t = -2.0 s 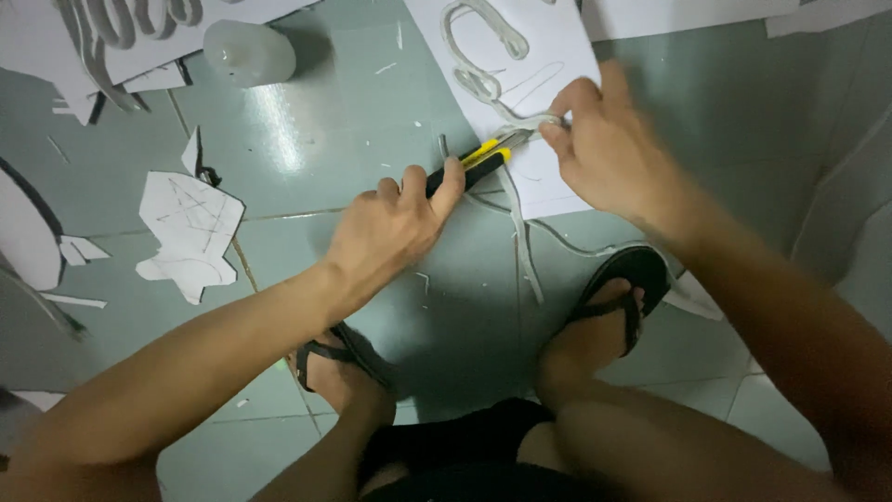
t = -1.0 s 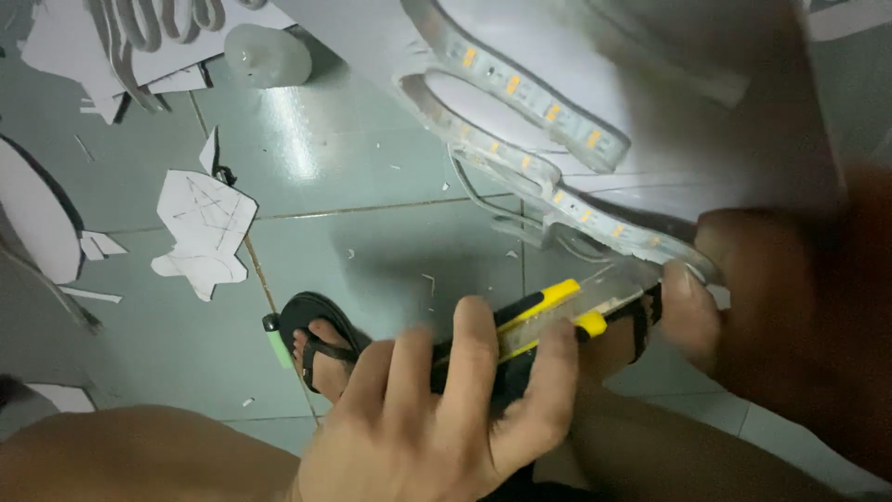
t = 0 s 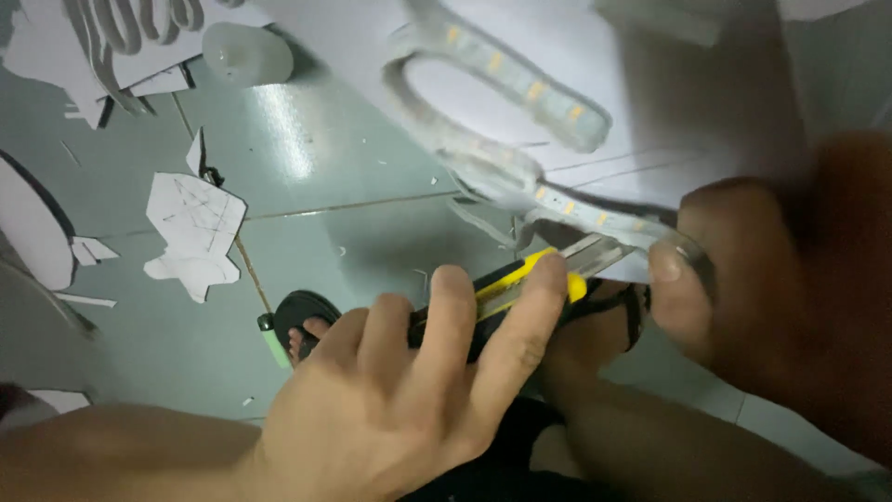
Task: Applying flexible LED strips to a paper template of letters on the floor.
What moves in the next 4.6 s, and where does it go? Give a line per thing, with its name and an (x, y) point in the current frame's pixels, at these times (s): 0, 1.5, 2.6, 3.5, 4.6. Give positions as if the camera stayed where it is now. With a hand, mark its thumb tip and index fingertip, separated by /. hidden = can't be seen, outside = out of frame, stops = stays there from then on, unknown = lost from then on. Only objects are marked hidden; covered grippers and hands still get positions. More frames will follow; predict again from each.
yellow and black utility knife: (499, 293) (438, 225) (356, 189) stops
white letter template sheet: (571, 91) (689, 59) (537, 52) stops
white flexible LED strip: (544, 195) (644, 114) (547, 63) (550, 17) (577, 45)
left hand: (457, 297)/(548, 243) (383, 235)/(470, 183) (508, 100)/(516, 65) (527, 82)/(546, 30) (541, 76)/(567, 29)
right hand: (667, 255)/(717, 233) (771, 128)/(787, 130) (576, 12)/(581, 6) (583, 91)/(583, 52) outside/(643, 9)

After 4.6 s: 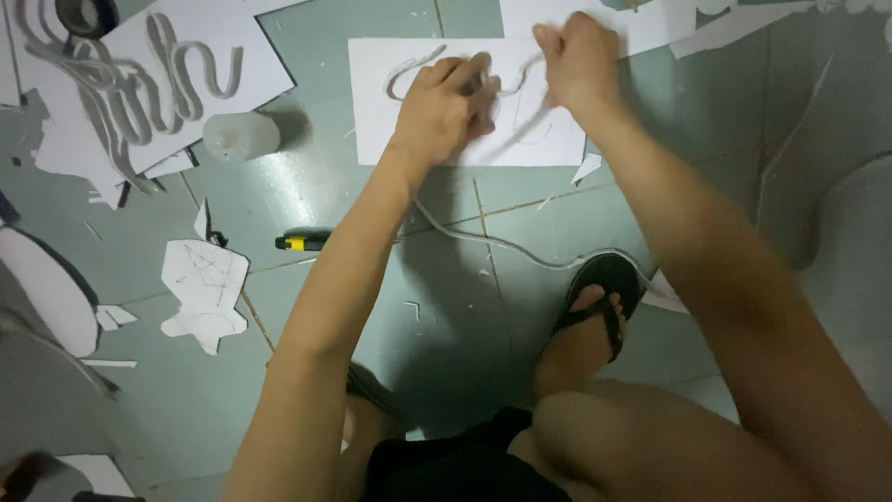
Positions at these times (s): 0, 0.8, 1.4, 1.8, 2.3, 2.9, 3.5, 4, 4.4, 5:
white flexible LED strip: (510, 92) (503, 90) (506, 99) (505, 96) (507, 95) (501, 94) (509, 81) (508, 78) (505, 73) (496, 71)
left hand: (483, 123)/(496, 82) (482, 109)/(490, 73) (493, 89)/(489, 61) (474, 76)/(482, 67) (479, 63)/(465, 67) (487, 67)/(490, 66) (486, 91)/(481, 54) (488, 86)/(485, 50) (500, 92)/(490, 58) (506, 84)/(489, 56)
right hand: (543, 31)/(563, 53) (548, 54)/(547, 63) (499, 109)/(521, 54) (507, 102)/(527, 48) (510, 103)/(528, 51) (515, 102)/(518, 92) (522, 94)/(529, 94) (520, 91)/(539, 45) (519, 88)/(536, 42) (547, 91)/(528, 60)

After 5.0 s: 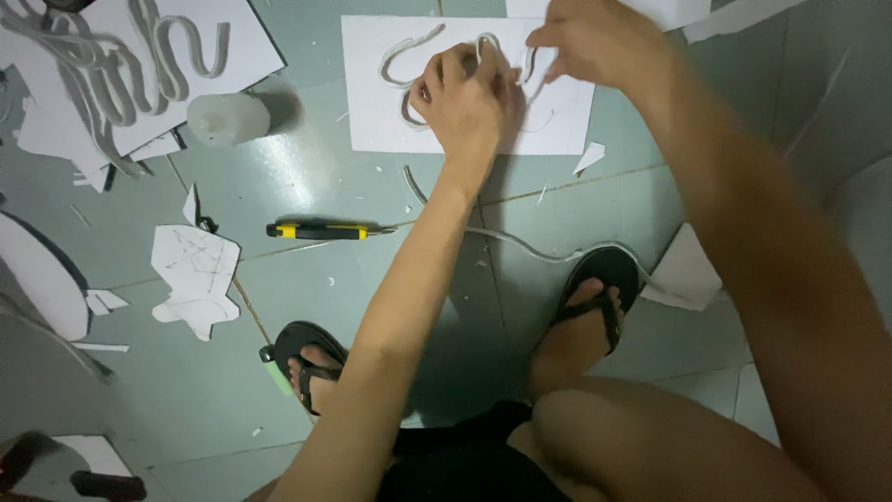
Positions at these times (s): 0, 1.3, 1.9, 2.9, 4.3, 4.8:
white flexible LED strip: (499, 56) (494, 57) (488, 56) (485, 58) (497, 79) (497, 77)
left hand: (508, 71)/(492, 39) (508, 81)/(502, 46) (518, 92)/(508, 78) (510, 79)/(501, 92) (525, 36)/(510, 60) (506, 45)/(500, 50)
right hand: (551, 80)/(532, 45) (564, 53)/(557, 57) (561, 70)/(544, 50) (516, 53)/(514, 66) (525, 78)/(509, 68) (528, 82)/(506, 74)

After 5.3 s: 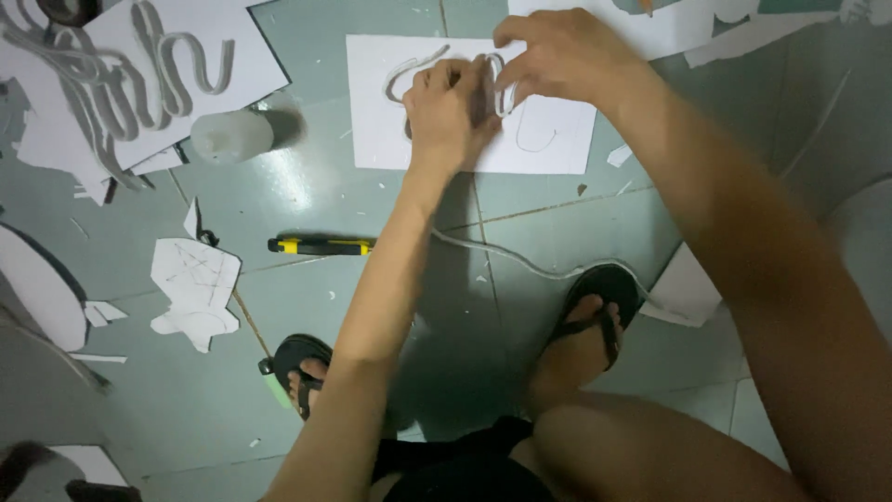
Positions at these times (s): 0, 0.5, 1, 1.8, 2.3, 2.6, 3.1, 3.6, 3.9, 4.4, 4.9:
white flexible LED strip: (498, 81) (504, 78) (501, 77) (480, 75) (489, 74) (500, 74) (497, 75) (491, 80) (490, 84) (489, 80) (502, 68)
translucent glue bottle: (231, 135) (231, 135) (231, 135) (229, 129) (392, 72) (427, 50) (437, 33) (267, 57) (283, 57) (289, 44) (289, 44)
left hand: (490, 124)/(487, 59) (482, 72)/(478, 69) (456, 97)/(462, 73) (269, 137)/(175, 127) (414, 102)/(376, 40) (432, 83)/(443, 16) (450, 57)/(471, 20) (287, 75)/(217, 55) (309, 72)/(240, 47) (315, 59)/(200, 58) (483, 83)/(488, 61)
right hand: (520, 90)/(506, 87) (524, 91)/(513, 87) (522, 85)/(516, 82) (481, 114)/(494, 81) (515, 67)/(510, 51) (528, 75)/(527, 65) (523, 72)/(524, 63) (509, 64)/(501, 50) (501, 72)/(504, 60) (507, 95)/(494, 57) (533, 106)/(498, 53)

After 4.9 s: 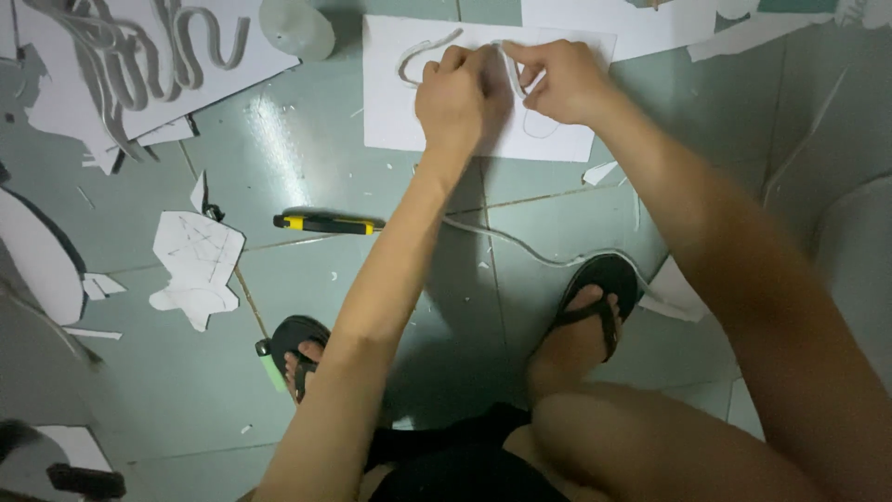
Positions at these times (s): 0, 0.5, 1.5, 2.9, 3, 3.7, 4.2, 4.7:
white flexible LED strip: (507, 66) (503, 69) (499, 83) (500, 81) (499, 77) (499, 80) (499, 81) (508, 83)
left hand: (489, 80)/(493, 58) (483, 78)/(489, 62) (506, 51)/(496, 51) (510, 99)/(503, 49) (526, 109)/(492, 44) (495, 104)/(492, 75) (493, 88)/(487, 65) (496, 96)/(494, 72)
right hand: (537, 104)/(503, 51) (529, 103)/(511, 84) (537, 114)/(531, 107) (530, 106)/(514, 91) (519, 108)/(515, 91) (526, 113)/(509, 86) (516, 110)/(504, 87) (513, 92)/(511, 67)

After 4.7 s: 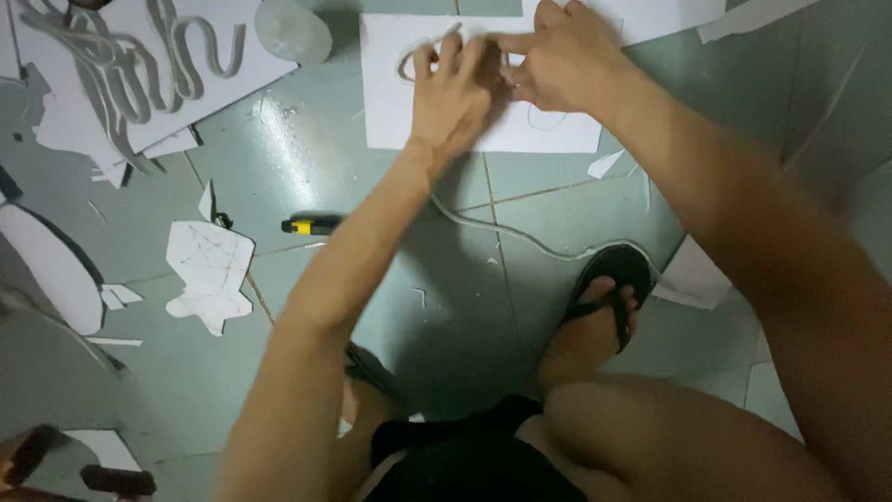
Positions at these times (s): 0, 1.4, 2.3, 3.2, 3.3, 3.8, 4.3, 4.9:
green lighter: (279, 366) (279, 366) (279, 366) (279, 366) (279, 366) (279, 366) (279, 366) (274, 385)
left hand: (493, 80)/(490, 55) (490, 67)/(492, 62) (493, 79)/(489, 67) (468, 71)/(470, 60) (476, 67)/(473, 62) (322, 300)/(328, 287) (290, 388)/(283, 368) (277, 352)/(279, 329)
right hand: (510, 76)/(508, 49) (518, 84)/(514, 80) (511, 80)/(516, 64) (514, 102)/(510, 68) (513, 103)/(513, 69) (522, 95)/(522, 76) (543, 79)/(541, 41) (548, 77)/(560, 72)

